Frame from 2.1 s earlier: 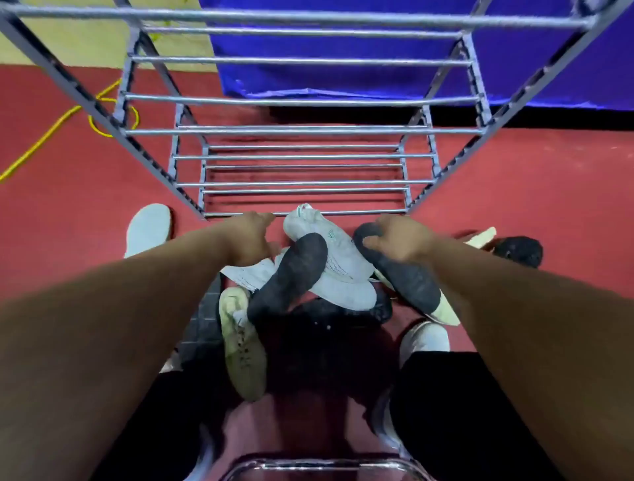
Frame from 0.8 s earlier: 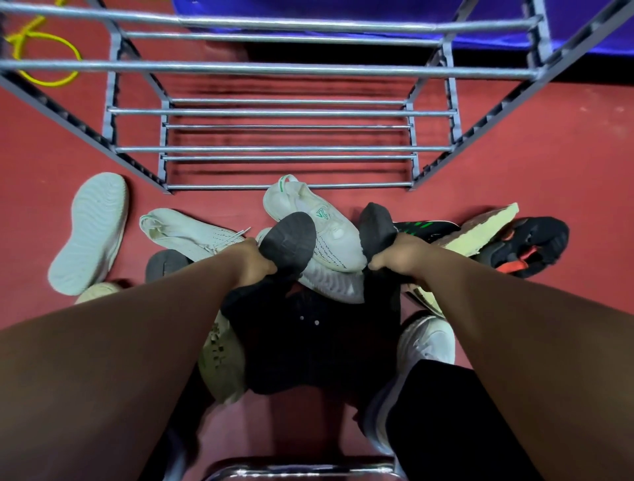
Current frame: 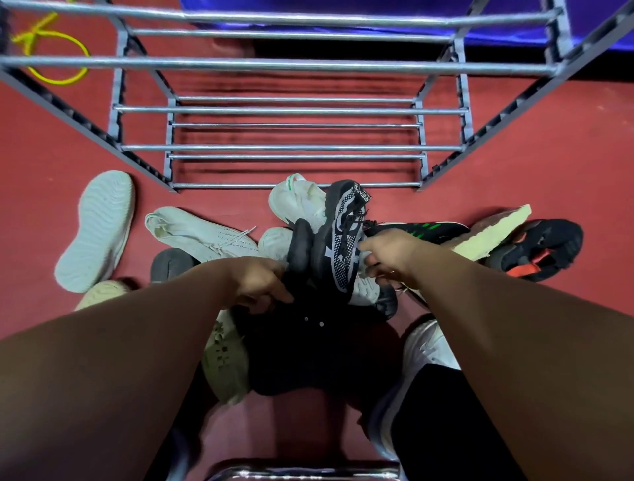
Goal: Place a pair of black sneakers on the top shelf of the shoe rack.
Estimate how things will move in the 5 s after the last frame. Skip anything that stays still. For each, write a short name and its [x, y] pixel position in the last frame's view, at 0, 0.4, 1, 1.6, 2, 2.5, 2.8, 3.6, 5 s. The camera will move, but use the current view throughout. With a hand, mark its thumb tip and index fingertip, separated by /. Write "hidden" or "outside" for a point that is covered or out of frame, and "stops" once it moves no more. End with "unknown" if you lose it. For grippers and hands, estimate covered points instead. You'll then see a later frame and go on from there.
black sneaker with grey mesh: [297, 273] [289, 288] [295, 271] [278, 249] [271, 244] [190, 298] hidden hidden outside
black sneaker with grey mesh: [339, 240] [339, 236] [346, 231] [343, 220] [348, 212] [378, 271] hidden hidden outside
left hand: [284, 305]/[288, 297] [283, 285]/[270, 293] [305, 272]/[299, 280] [302, 280]/[288, 289] [277, 289]/[285, 294] [184, 305]/[202, 312] unknown
right hand: [359, 249]/[362, 257] [342, 261]/[347, 272] [339, 275]/[338, 279] [336, 262]/[339, 264] [347, 246]/[347, 249] [420, 257]/[429, 278] unknown

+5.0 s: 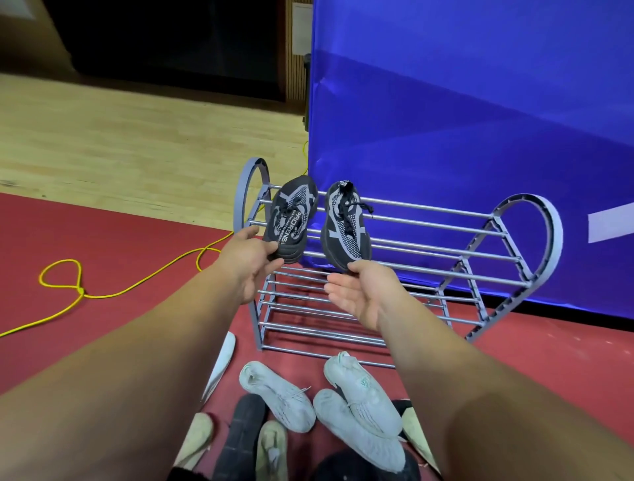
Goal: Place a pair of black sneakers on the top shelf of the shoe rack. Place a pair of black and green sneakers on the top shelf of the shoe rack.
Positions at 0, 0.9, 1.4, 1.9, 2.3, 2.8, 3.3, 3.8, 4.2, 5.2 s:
left hand: [273, 248]/[261, 230] [285, 243]/[273, 234] [291, 243]/[273, 241] [395, 260]/[348, 212] [414, 378]/[385, 285] [343, 391]/[331, 331] [342, 409]/[330, 377] [420, 432]/[409, 403] [371, 419]/[360, 391] [335, 478]/[321, 460]
right hand: [348, 268]/[340, 271] [337, 255]/[329, 260] [375, 268]/[369, 283] [514, 305]/[526, 320] [568, 406]/[567, 339] [472, 401]/[479, 359] [453, 412]/[453, 391] outside [457, 425]/[458, 425] [407, 457]/[403, 463]

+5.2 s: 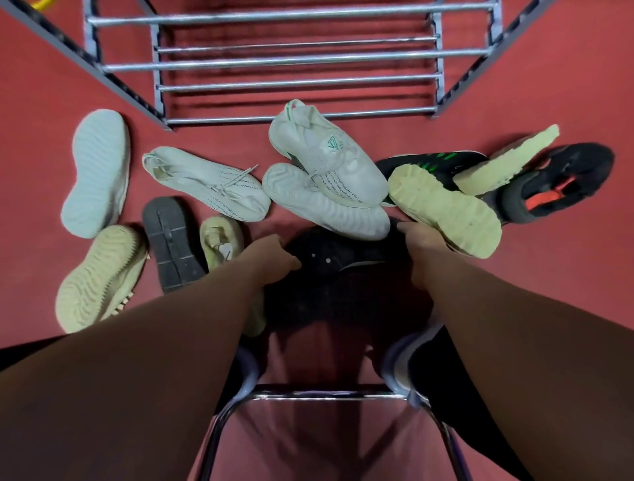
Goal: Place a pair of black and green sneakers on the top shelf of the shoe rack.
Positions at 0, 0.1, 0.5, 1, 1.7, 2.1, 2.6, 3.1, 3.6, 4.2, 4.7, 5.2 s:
black and green sneaker: [342, 252] [344, 250] [332, 258] [275, 237] [319, 193] [336, 184] [331, 195] [330, 191] [334, 188] [317, 194] [310, 199] [332, 220]
black and green sneaker: [434, 168] [434, 168] [434, 168] [434, 168] [434, 168] [434, 168] [429, 169] [428, 169] [431, 179] [422, 209] [448, 230] [492, 254]
beige sneaker with cream sole: [445, 210] [445, 210] [445, 210] [445, 210] [431, 198] [428, 209] [387, 268] stops
left hand: [298, 263]/[283, 247] [304, 270]/[290, 240] [287, 282]/[288, 261] [263, 275]/[280, 261] [313, 233]/[320, 218] [329, 222]/[338, 209] [321, 225]/[324, 217] [320, 224]/[321, 216] [324, 220]/[329, 208] [309, 223]/[310, 220] [302, 226]/[298, 222] [315, 242]/[310, 241]
right hand: [393, 225]/[387, 231] [390, 225]/[392, 234] [369, 213]/[375, 233] [299, 218]/[302, 237] [405, 193]/[431, 175] [414, 182]/[429, 171] [406, 188]/[402, 160] [412, 176]/[410, 158] [411, 184]/[408, 160] [421, 182]/[424, 176] [447, 198]/[442, 202] [484, 200]/[487, 208]

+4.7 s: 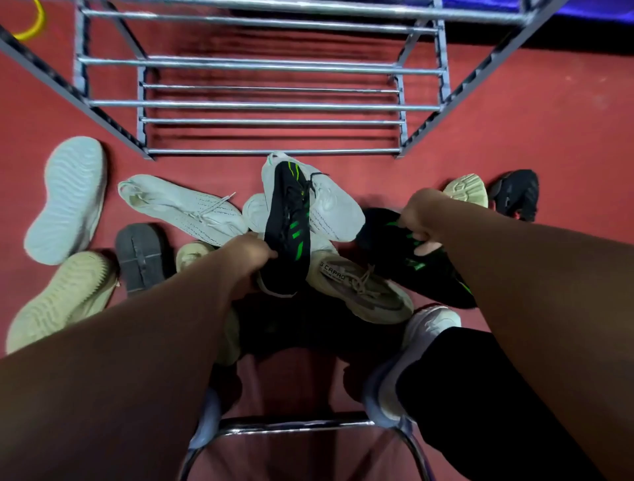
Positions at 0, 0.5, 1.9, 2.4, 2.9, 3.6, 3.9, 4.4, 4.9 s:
black and green sneaker: [287, 228] [308, 248] [303, 233] [308, 227] [304, 237] hidden hidden hidden hidden
black and green sneaker: [414, 258] [454, 281] [356, 222] [359, 212] [399, 215] hidden hidden hidden hidden
left hand: [280, 254]/[276, 250] [291, 269]/[287, 268] [296, 262]/[293, 256] [300, 264]/[295, 256] [293, 255]/[298, 253] unknown
right hand: [412, 229]/[408, 233] [443, 232]/[446, 239] [344, 252]/[344, 260] [366, 234]/[355, 246] [417, 212]/[404, 231] unknown

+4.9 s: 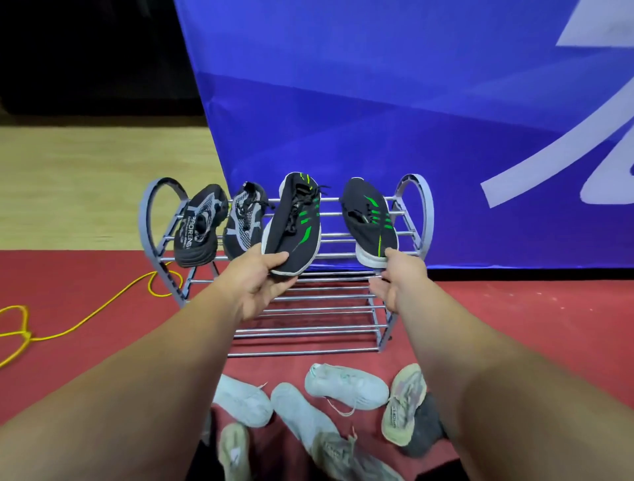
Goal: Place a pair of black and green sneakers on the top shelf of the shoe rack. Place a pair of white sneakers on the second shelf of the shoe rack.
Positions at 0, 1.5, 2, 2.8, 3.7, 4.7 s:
black and green sneaker: [293, 224] [310, 226] [318, 221] [316, 220] [316, 220] hidden
left hand: [288, 258]/[290, 241] [317, 268]/[326, 270] [323, 262]/[326, 262] [292, 288]/[295, 292] [222, 392]/[224, 391] [274, 425]/[277, 423]
right hand: [381, 249]/[383, 257] [383, 249]/[373, 253] [378, 249]/[376, 253] [377, 271]/[377, 281] [305, 373]/[309, 375] [312, 403]/[314, 412]

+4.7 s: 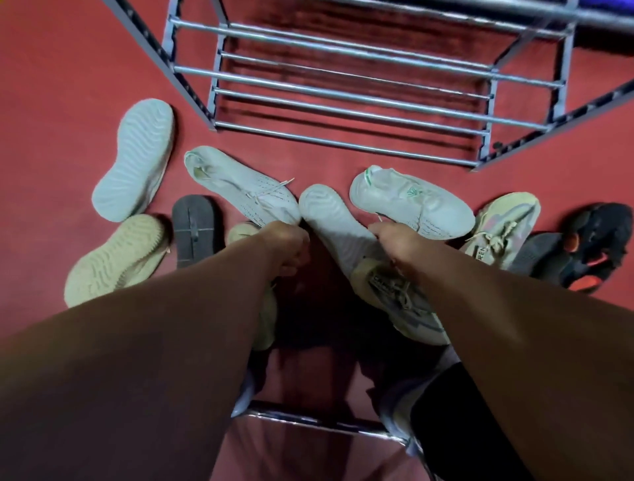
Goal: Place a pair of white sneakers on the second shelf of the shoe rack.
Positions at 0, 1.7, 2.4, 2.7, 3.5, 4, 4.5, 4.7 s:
white knit sneaker with green accents: [412, 202] [403, 202] [392, 241] [383, 235] [250, 192] [210, 192] [211, 197] [206, 195]
pale grey-white sneaker with ribbed sole: [340, 230] [304, 226] [306, 238] stops
left hand: [304, 246]/[310, 246] [283, 228]/[282, 229] [279, 223]/[276, 233] [285, 203]/[289, 207] [228, 233]/[246, 228] [211, 241]/[216, 235] [209, 246]/[214, 239] [211, 247]/[212, 236]
right hand: [363, 225]/[362, 235] [389, 196]/[398, 173] [376, 234]/[373, 228] [371, 228]/[368, 231] [302, 168]/[306, 180] [269, 220]/[278, 202] [268, 216]/[282, 209] [273, 212]/[274, 215]

